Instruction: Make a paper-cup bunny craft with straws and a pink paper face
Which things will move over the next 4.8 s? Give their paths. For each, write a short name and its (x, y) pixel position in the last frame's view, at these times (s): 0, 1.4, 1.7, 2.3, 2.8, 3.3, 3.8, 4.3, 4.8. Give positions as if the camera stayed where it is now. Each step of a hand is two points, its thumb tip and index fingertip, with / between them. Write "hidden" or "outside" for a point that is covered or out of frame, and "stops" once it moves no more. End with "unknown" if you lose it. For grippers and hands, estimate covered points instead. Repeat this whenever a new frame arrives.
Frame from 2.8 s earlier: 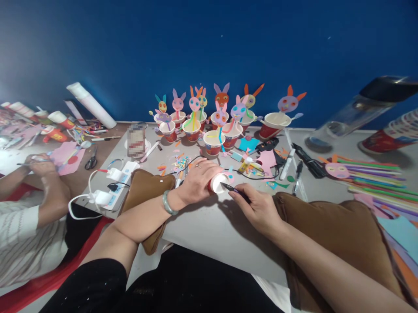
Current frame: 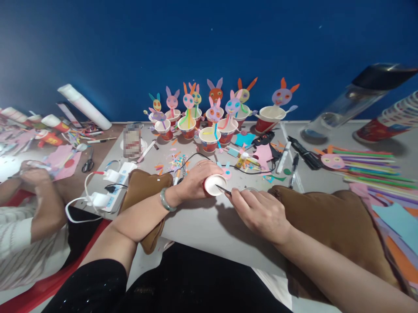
red paper cup: (214, 184) (214, 182) (215, 183) (214, 181) (224, 157) (209, 162) (206, 149) (210, 152) (212, 151)
small dark thread snips: (225, 191) (222, 184) (222, 185) (228, 186) (242, 174) (229, 185) (218, 174) (230, 181) (224, 171)
left hand: (221, 190)/(225, 175) (216, 175)/(216, 172) (215, 175)/(215, 172) (214, 173)/(219, 168) (214, 169)/(211, 151) (211, 162)/(218, 159) (212, 144)/(217, 147) (210, 153)/(219, 148) (214, 151)/(220, 153)
right hand: (234, 194)/(233, 192) (224, 186)/(232, 195) (229, 191)/(231, 195) (224, 188)/(229, 190) (238, 178)/(243, 183) (223, 186)/(228, 189) (215, 169)/(222, 179) (222, 170)/(225, 182) (221, 173)/(227, 180)

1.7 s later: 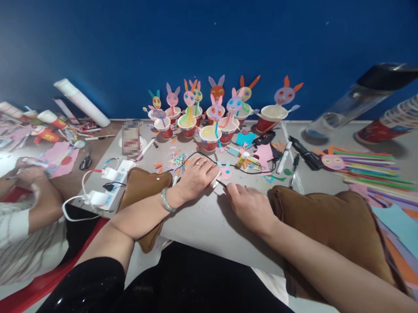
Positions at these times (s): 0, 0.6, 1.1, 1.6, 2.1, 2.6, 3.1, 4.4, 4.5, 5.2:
red paper cup: (215, 183) (215, 180) (225, 156) (210, 162) (207, 148) (211, 152) stops
small dark thread snips: (223, 184) (228, 186) (244, 174) (229, 185) (219, 174) (231, 181) (225, 170) stops
left hand: (216, 174)/(216, 171) (215, 173)/(220, 168) (215, 169)/(212, 150) (212, 161)/(219, 158) (213, 142)/(218, 147) (211, 152)/(220, 147) (215, 150)/(222, 152) (220, 154)/(223, 154) stops
right hand: (229, 190)/(231, 195) (225, 188)/(229, 190) (239, 177)/(244, 183) (224, 185)/(229, 188) (216, 168)/(223, 179) (223, 170)/(226, 182) (222, 173)/(228, 180) (225, 175)/(227, 178) (225, 175)/(227, 179) (222, 174)/(225, 180)

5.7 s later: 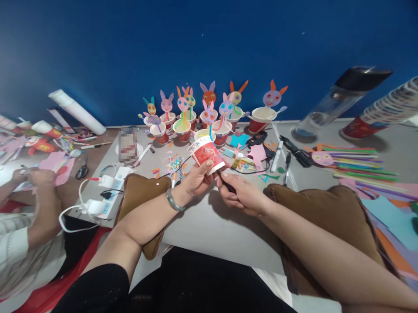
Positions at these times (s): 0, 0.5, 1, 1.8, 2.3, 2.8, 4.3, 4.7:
small dark thread snips: (226, 183) (223, 176) (227, 186) (220, 175) (227, 188) (225, 179) (220, 177) (226, 174)
left hand: (213, 159)/(219, 158) (213, 159)/(218, 157) (213, 160)/(221, 161) (213, 161)/(220, 161) (213, 160)/(221, 161) (214, 161)/(220, 160) (214, 162)/(219, 162) (209, 155)/(210, 152)

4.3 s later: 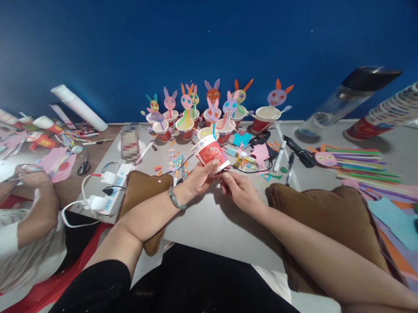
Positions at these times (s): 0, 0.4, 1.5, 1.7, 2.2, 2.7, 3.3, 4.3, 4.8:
red paper cup: (212, 154) (207, 148) (221, 166) (221, 168) (219, 169) (217, 167) (215, 169) stops
small dark thread snips: (223, 175) (229, 173) (239, 165) (239, 166) (237, 167) (242, 165) (224, 172) (222, 173) (220, 174)
left hand: (218, 160)/(223, 160) (214, 153)/(214, 150) (218, 165)/(219, 160) (219, 167)/(219, 164) (219, 164)/(219, 166) (217, 161)/(217, 163) (217, 163)/(215, 166) stops
right hand: (222, 172)/(222, 187) (218, 173)/(226, 183) (220, 172)/(223, 162) (220, 172)/(223, 163) (219, 174)/(222, 164) (226, 167)/(228, 161) (226, 169)/(227, 181) (221, 170)/(224, 182) (220, 171)/(223, 183)

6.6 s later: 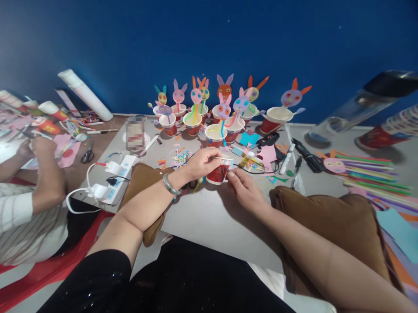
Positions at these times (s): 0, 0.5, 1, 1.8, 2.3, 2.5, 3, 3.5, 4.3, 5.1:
red paper cup: (217, 170) (218, 170) (218, 170) (218, 169) (217, 169) (217, 170) (218, 170) (219, 159) stops
left hand: (221, 159)/(219, 163) (221, 160)/(219, 164) (220, 161)/(220, 165) (219, 162)/(220, 167) (219, 162)/(219, 166) (220, 163)/(219, 167) (220, 163)/(220, 167) (225, 162)/(221, 169) (225, 165)/(224, 169) (226, 165)/(228, 167)

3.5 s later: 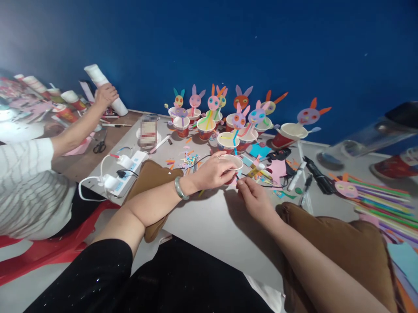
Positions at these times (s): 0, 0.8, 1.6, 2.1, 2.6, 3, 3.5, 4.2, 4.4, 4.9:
left hand: (235, 171)/(230, 177) (235, 173)/(233, 177) (236, 174)/(237, 175) (236, 174)/(239, 174) (236, 174)/(239, 174) (235, 174)/(239, 174) (235, 175)/(238, 175) (232, 167)/(236, 167) (230, 161)/(234, 159) (230, 165)/(237, 164)

